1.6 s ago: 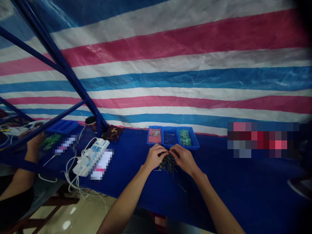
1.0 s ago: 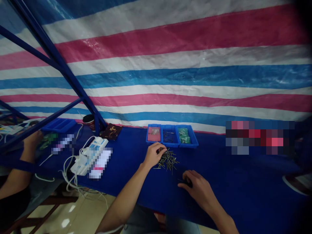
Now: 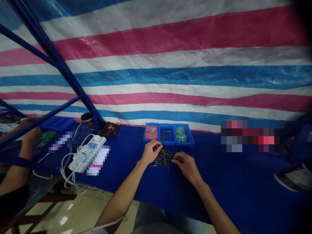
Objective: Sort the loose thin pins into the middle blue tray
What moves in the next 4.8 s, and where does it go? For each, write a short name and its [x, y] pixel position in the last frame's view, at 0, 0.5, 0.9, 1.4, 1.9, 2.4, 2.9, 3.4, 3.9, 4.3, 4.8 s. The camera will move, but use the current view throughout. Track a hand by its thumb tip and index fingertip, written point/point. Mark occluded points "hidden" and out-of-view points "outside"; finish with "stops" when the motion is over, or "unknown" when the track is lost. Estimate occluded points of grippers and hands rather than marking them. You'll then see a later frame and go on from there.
thin metal pin: [172, 161] [163, 145] [164, 146] stops
right hand: [172, 158]/[175, 160] [166, 144]/[165, 147] [167, 148]/[163, 146] [168, 149]/[164, 147] [167, 150]/[163, 148] [168, 149]/[164, 149] [167, 149]/[166, 151] [168, 148]/[164, 148] [168, 148]/[165, 149] [168, 149]/[166, 147] [168, 148]/[165, 150]

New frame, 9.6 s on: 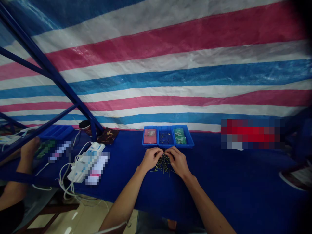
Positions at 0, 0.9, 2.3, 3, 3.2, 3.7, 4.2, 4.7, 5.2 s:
right hand: [168, 152]/[165, 154] [170, 150]/[169, 155] [173, 154]/[171, 156] [164, 150]/[160, 150] [165, 150]/[160, 151] [166, 153]/[165, 156] [167, 152]/[164, 154] stops

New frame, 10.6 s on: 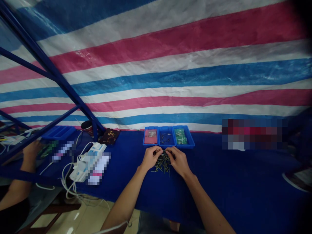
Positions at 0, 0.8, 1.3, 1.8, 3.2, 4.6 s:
right hand: [168, 151]/[165, 151] [168, 151]/[166, 154] [167, 151]/[169, 158] [168, 151]/[168, 156] [168, 152]/[165, 153] [166, 152]/[163, 153]

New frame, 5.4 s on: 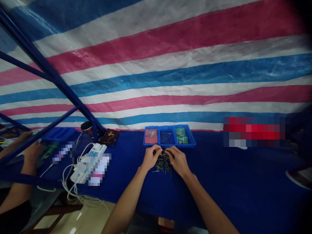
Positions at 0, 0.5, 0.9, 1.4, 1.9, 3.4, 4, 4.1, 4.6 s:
right hand: [167, 151]/[164, 151] [167, 152]/[163, 151] [167, 151]/[165, 153] [168, 150]/[170, 158] [169, 150]/[166, 152] [177, 162]/[176, 164] [169, 151]/[166, 154] stops

